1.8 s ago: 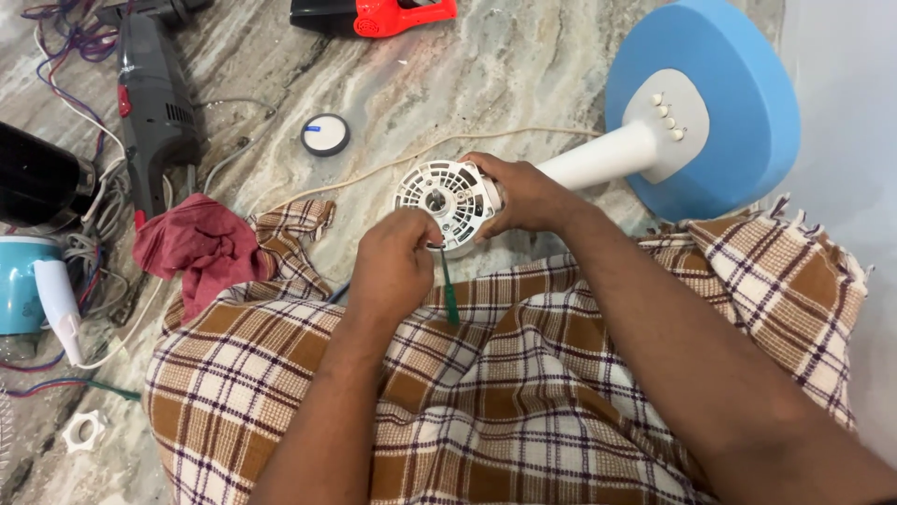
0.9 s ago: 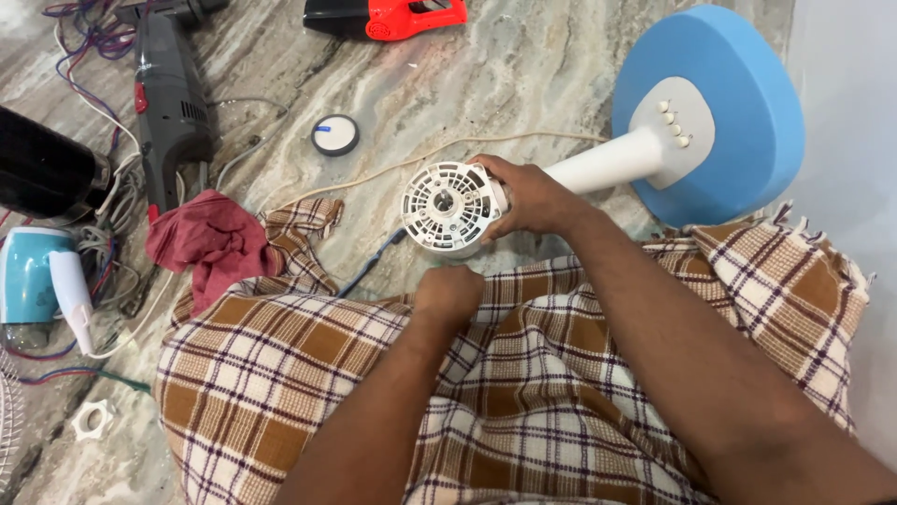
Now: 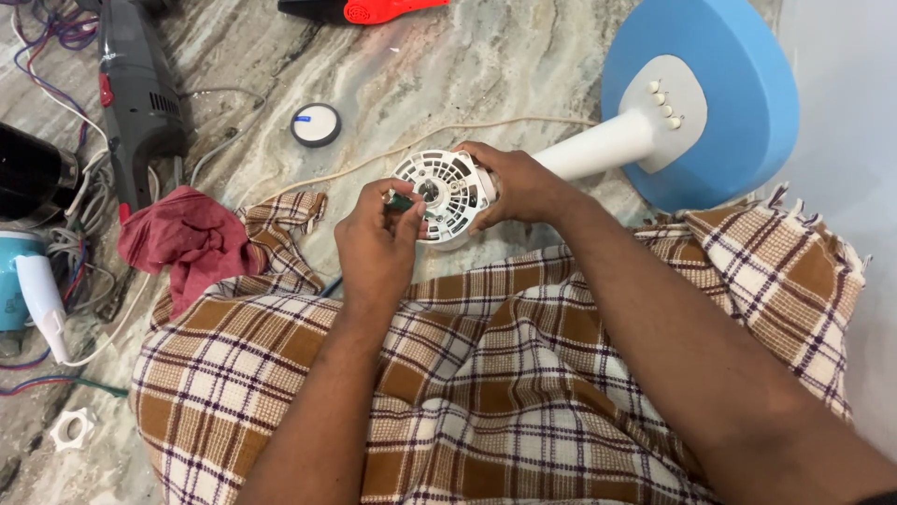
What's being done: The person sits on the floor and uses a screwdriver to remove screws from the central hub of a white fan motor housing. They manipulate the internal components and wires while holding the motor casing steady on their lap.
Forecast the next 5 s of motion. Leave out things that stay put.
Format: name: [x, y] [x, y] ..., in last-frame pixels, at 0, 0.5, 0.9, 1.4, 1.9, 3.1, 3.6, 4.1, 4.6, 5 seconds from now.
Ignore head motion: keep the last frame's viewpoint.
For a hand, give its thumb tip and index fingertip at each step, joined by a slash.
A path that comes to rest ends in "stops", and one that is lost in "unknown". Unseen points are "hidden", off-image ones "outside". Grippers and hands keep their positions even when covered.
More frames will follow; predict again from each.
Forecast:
green-handled screwdriver: [402, 203] [419, 202] [416, 190] [424, 191] hidden [427, 209] [425, 206] [406, 229] [409, 225] [411, 221]
left hand: [420, 206]/[408, 190] [431, 212]/[424, 178] [434, 197]/[420, 170] [446, 200]/[439, 182] [436, 206]/[449, 183] [447, 217]/[445, 195] [437, 205]/[431, 189] [449, 209]/[434, 203] [465, 216]/[447, 200] [440, 216]/[445, 203]

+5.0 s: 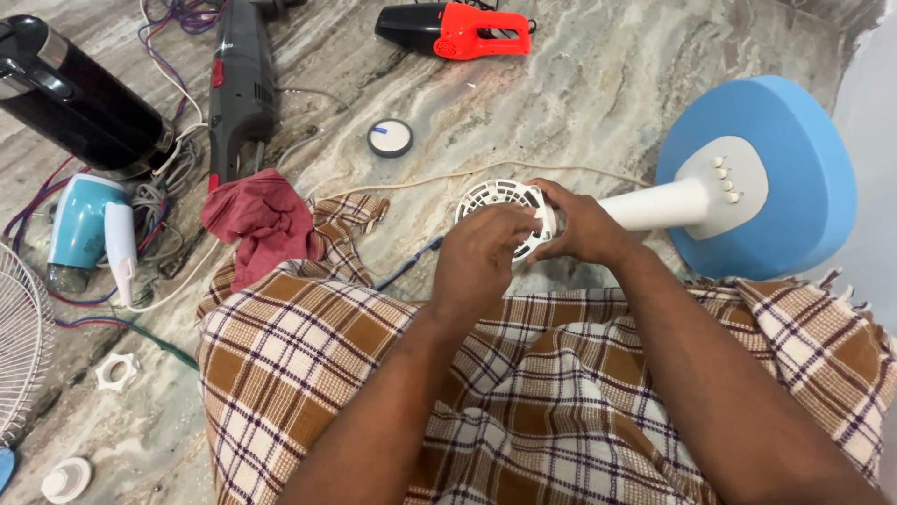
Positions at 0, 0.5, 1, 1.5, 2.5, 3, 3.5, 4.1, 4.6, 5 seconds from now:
green-handled screwdriver: [503, 232] [509, 228] [513, 226] [517, 223] [502, 223] [494, 221] [483, 240] [517, 223] [513, 224] [511, 212]
left hand: [525, 233]/[533, 222] [512, 222]/[519, 210] [524, 232]/[532, 212] [521, 231]/[530, 190] [528, 224]/[527, 204] [514, 226]/[514, 189] [518, 228]/[533, 215] [516, 220]/[524, 197] [514, 217]/[530, 200] [528, 223]/[519, 192]
right hand: [534, 264]/[526, 183] [535, 264]/[527, 187] [538, 264]/[527, 189] [538, 263]/[525, 191] [536, 262]/[526, 189] [536, 262]/[526, 187] [535, 264]/[525, 188] [534, 262]/[524, 189] [534, 263]/[523, 187] [526, 262]/[529, 160]

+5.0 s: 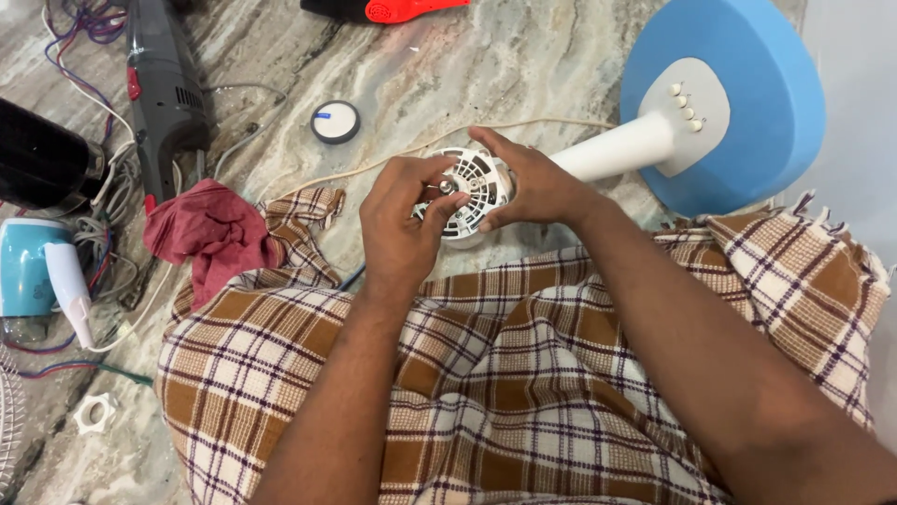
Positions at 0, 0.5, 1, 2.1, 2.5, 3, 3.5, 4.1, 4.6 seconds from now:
green-handled screwdriver: [447, 188] [428, 218] [429, 218] [420, 209] [446, 193] [455, 199] [450, 196] [456, 193] [422, 214]
left hand: [468, 196]/[451, 165] [465, 194]/[465, 174] [469, 190]/[466, 174] [467, 195]/[460, 176] [463, 197]/[463, 176] [454, 194]/[467, 174] [447, 188]/[451, 150] [465, 194]/[467, 156] [465, 199]/[454, 186]
right hand: [483, 236]/[472, 126] [483, 241]/[467, 145] [483, 241]/[465, 143] [496, 168]/[477, 135] [494, 174]/[476, 144] stops

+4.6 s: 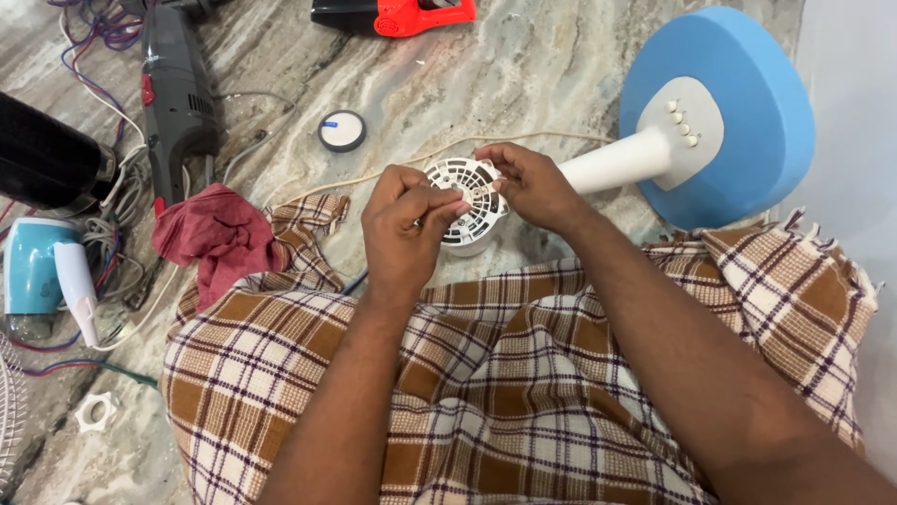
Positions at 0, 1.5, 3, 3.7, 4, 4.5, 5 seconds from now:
green-handled screwdriver: [425, 222] [461, 209] [426, 213] [450, 200] [447, 208] [444, 206] [432, 213]
left hand: [467, 208]/[456, 195] [459, 204]/[476, 181] [467, 205]/[465, 180] [447, 201]/[453, 182] [459, 204]/[450, 190] [453, 205]/[454, 182] [457, 197]/[458, 180]

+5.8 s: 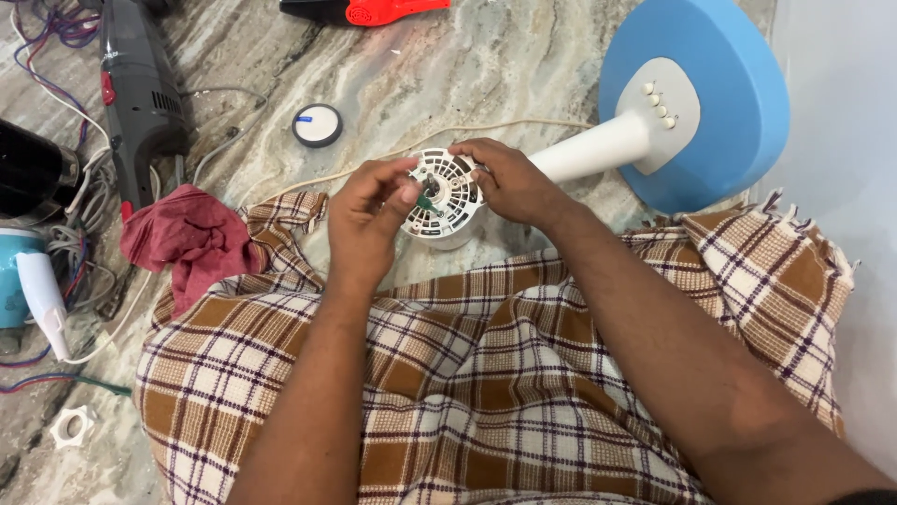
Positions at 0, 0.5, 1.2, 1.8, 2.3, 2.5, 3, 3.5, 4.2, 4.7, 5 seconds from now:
green-handled screwdriver: [422, 199] [424, 200] [417, 185] [385, 187] [355, 177] [339, 179] hidden hidden hidden [362, 169] [369, 185]
table fan with white motor housing and blue base: [442, 195] [442, 196] [441, 193] [435, 195] [451, 195] [454, 195] [459, 193] [447, 201] [440, 202] [434, 220] [435, 218]
left hand: [419, 191]/[416, 167] [427, 195]/[417, 183] [424, 197]/[420, 164] [391, 181]/[374, 146] [375, 177]/[364, 149] [324, 149]/[307, 122] [154, 416]/[123, 427] [182, 484]/[162, 492] [104, 405]/[98, 407] [401, 174]/[396, 166] [403, 192]/[403, 185]
right hand: [473, 176]/[452, 151] [471, 175]/[450, 150] [460, 184]/[452, 143] [461, 242]/[449, 142] [477, 238]/[465, 149] [479, 242]/[466, 154] [483, 228]/[476, 149] [469, 246]/[460, 158] [458, 256]/[455, 161] [468, 263]/[446, 173] [465, 247]/[445, 176]

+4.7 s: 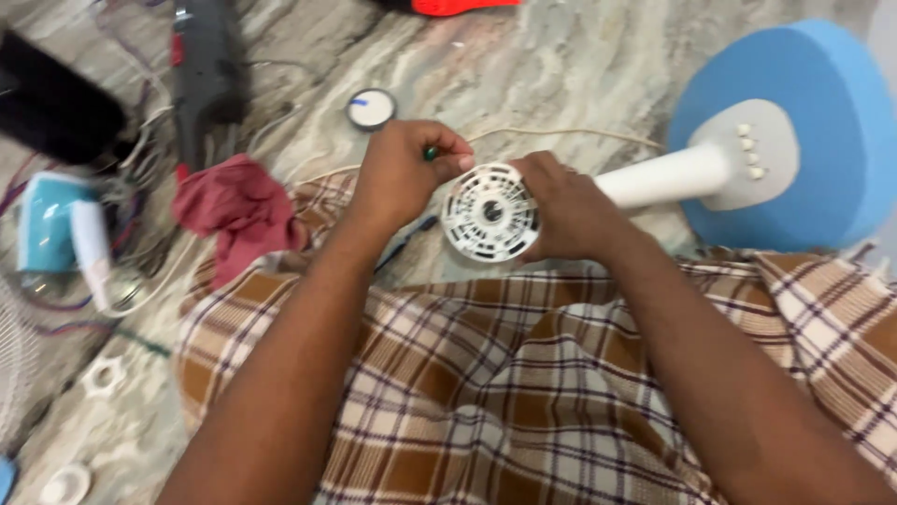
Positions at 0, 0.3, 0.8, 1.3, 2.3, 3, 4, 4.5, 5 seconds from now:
green-handled screwdriver: [430, 151] [429, 169] [441, 183] [443, 182] [447, 182] [419, 150] [439, 156] [446, 156] [466, 161]
left hand: [472, 162]/[466, 153] [464, 180]/[464, 172] [475, 194]/[477, 180] [477, 196]/[482, 188] [477, 198]/[472, 171] [440, 142]/[433, 102] [470, 165]/[453, 147] [475, 169]/[459, 149] [484, 164]/[484, 130]

